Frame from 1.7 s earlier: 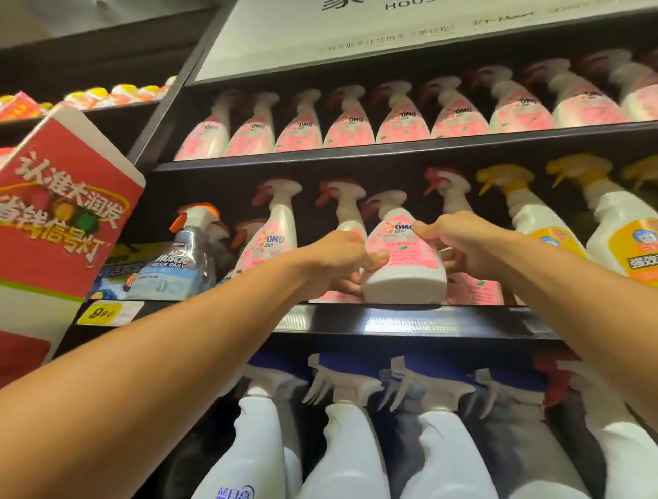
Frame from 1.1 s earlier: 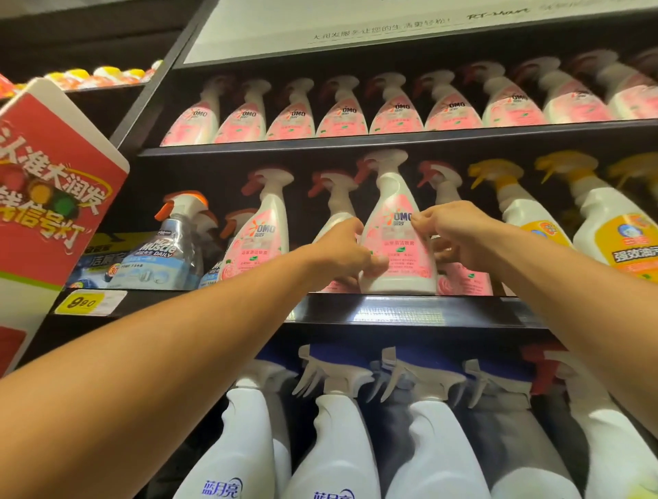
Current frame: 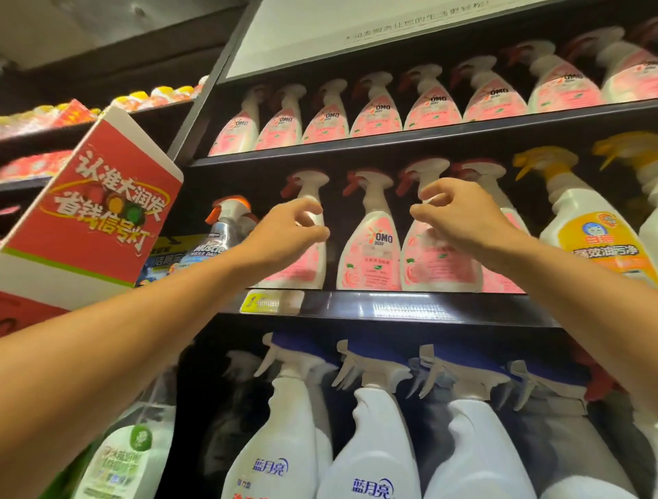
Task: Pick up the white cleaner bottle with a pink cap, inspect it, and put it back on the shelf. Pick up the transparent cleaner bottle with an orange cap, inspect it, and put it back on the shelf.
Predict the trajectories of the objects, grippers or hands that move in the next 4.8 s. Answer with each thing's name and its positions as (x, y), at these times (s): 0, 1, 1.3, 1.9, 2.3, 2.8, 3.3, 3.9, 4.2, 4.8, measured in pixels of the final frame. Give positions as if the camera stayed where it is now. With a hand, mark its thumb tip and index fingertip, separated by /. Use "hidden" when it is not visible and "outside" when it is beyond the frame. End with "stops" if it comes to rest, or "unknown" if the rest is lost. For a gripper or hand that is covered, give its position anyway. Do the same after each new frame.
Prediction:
clear Mr Muscle spray bottle with orange cap: (214, 243) (200, 243) (196, 218) (126, 237) hidden hidden hidden hidden hidden hidden
left hand: (317, 230)/(317, 214) (215, 273)/(197, 255) (217, 262)/(201, 230) (135, 326)/(167, 258) unknown
right hand: (409, 209)/(411, 197) (272, 234)/(270, 222) (296, 226)/(304, 210) (342, 243)/(350, 229) outside unknown

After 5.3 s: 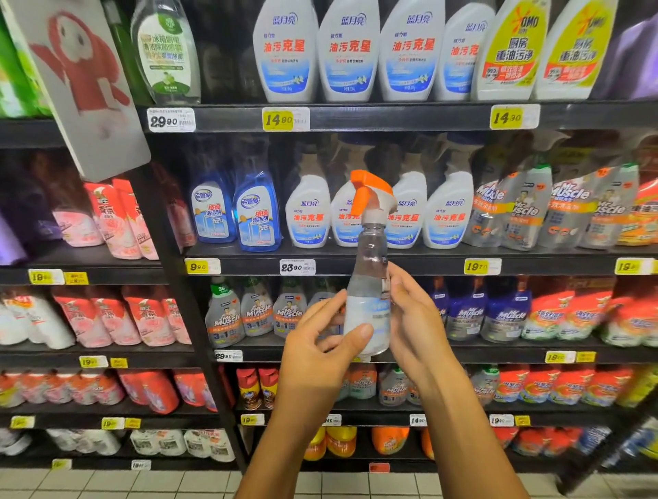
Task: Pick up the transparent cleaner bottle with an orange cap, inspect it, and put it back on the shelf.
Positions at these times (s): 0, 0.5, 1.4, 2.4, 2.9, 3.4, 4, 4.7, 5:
clear Mr Muscle spray bottle with orange cap: (369, 275) (380, 272) (368, 275) (352, 246) (352, 241) (358, 232) (359, 226) (369, 212) (366, 214)
left hand: (374, 330)/(355, 291) (389, 346)/(373, 290) (349, 326)/(346, 293) (342, 279)/(380, 276) (337, 275)/(373, 273) (353, 282)/(325, 246) (338, 277)/(336, 250) (375, 274)/(344, 235) (370, 268)/(347, 235)
right hand: (390, 277)/(374, 263) (375, 286)/(361, 268) (382, 216)/(360, 220) (354, 195)/(346, 186) (359, 189)/(351, 170) (358, 201)/(354, 182) (369, 188)/(368, 188) (386, 192)/(361, 186) (382, 188)/(363, 189)

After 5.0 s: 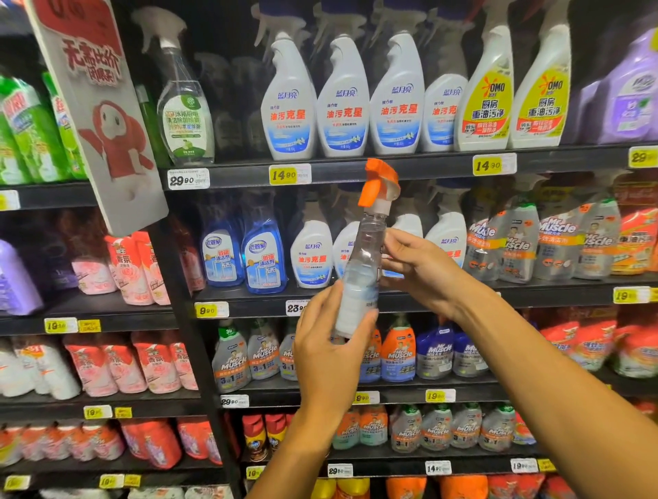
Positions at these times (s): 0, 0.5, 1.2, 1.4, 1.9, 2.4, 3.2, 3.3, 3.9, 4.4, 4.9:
clear Mr Muscle spray bottle with orange cap: (365, 259) (369, 260) (370, 285) (368, 298) (349, 317) (381, 283) (368, 268) (367, 269) (359, 270) (353, 254) (349, 279)
left hand: (371, 309)/(349, 278) (353, 307)/(349, 283) (357, 324)/(347, 296) (349, 333)/(349, 300) (326, 326)/(337, 298) (356, 323)/(352, 288) (328, 260)/(351, 267) (326, 258)/(347, 275) (324, 256)/(340, 276) (365, 311)/(339, 274) (354, 341)/(356, 300)
right hand: (378, 235)/(361, 236) (388, 239)/(384, 234) (383, 285)/(371, 265) (382, 307)/(367, 277) (376, 324)/(361, 289) (398, 275)/(387, 267) (398, 247)/(371, 255) (397, 246)/(370, 255) (383, 254)/(359, 259) (367, 250)/(360, 231) (356, 260)/(343, 248)

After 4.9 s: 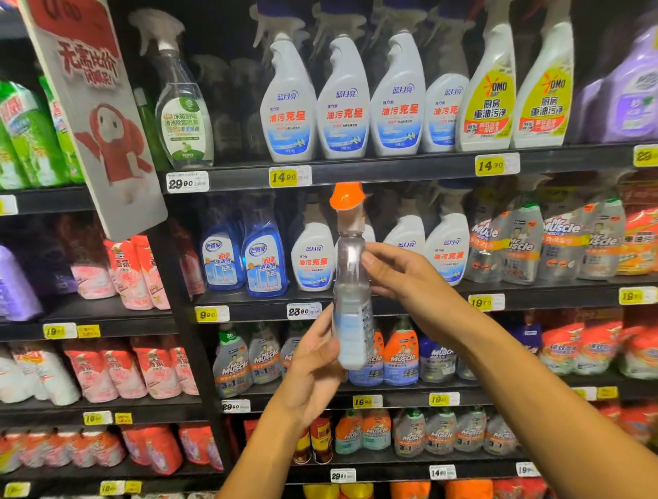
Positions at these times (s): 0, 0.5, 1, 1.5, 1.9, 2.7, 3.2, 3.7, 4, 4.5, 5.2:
clear Mr Muscle spray bottle with orange cap: (352, 283) (346, 302) (344, 299) (349, 276) (363, 270) (395, 257) (415, 247) (428, 231) (410, 222) (317, 181) (174, 21)
left hand: (358, 347)/(358, 304) (360, 353)/(335, 294) (363, 359)/(342, 287) (348, 339)/(350, 308) (350, 322)/(371, 298) (417, 330)/(390, 280) (389, 280)/(426, 274) (415, 286)/(403, 267) (402, 277)/(385, 257) (316, 237)/(305, 221) (175, 79)/(175, 64)
right hand: (358, 263)/(345, 251) (340, 328)/(332, 277) (340, 308)/(335, 270) (342, 255)/(346, 244) (365, 244)/(345, 231) (389, 225)/(386, 213) (426, 224)/(405, 210) (438, 205)/(419, 192) (415, 196)/(405, 179) (326, 156)/(315, 147) (175, 10)/outside

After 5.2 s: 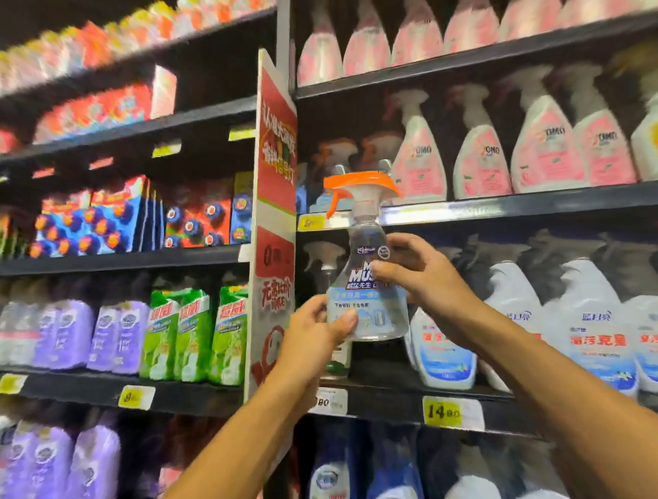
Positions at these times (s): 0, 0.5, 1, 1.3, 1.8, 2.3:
clear Mr Muscle spray bottle with orange cap: (366, 268) (364, 173) (349, 161) (344, 166) (343, 171) (341, 173)
left hand: (354, 314)/(354, 298) (352, 190)/(349, 192) (338, 182)/(326, 173) (334, 190)/(329, 184) (331, 190)/(322, 189) (326, 193)/(316, 185)
right hand: (373, 262)/(375, 241) (367, 161)/(372, 157) (350, 155)/(357, 149) (345, 164)/(354, 155) (344, 175)/(349, 171) (350, 189)/(352, 176)

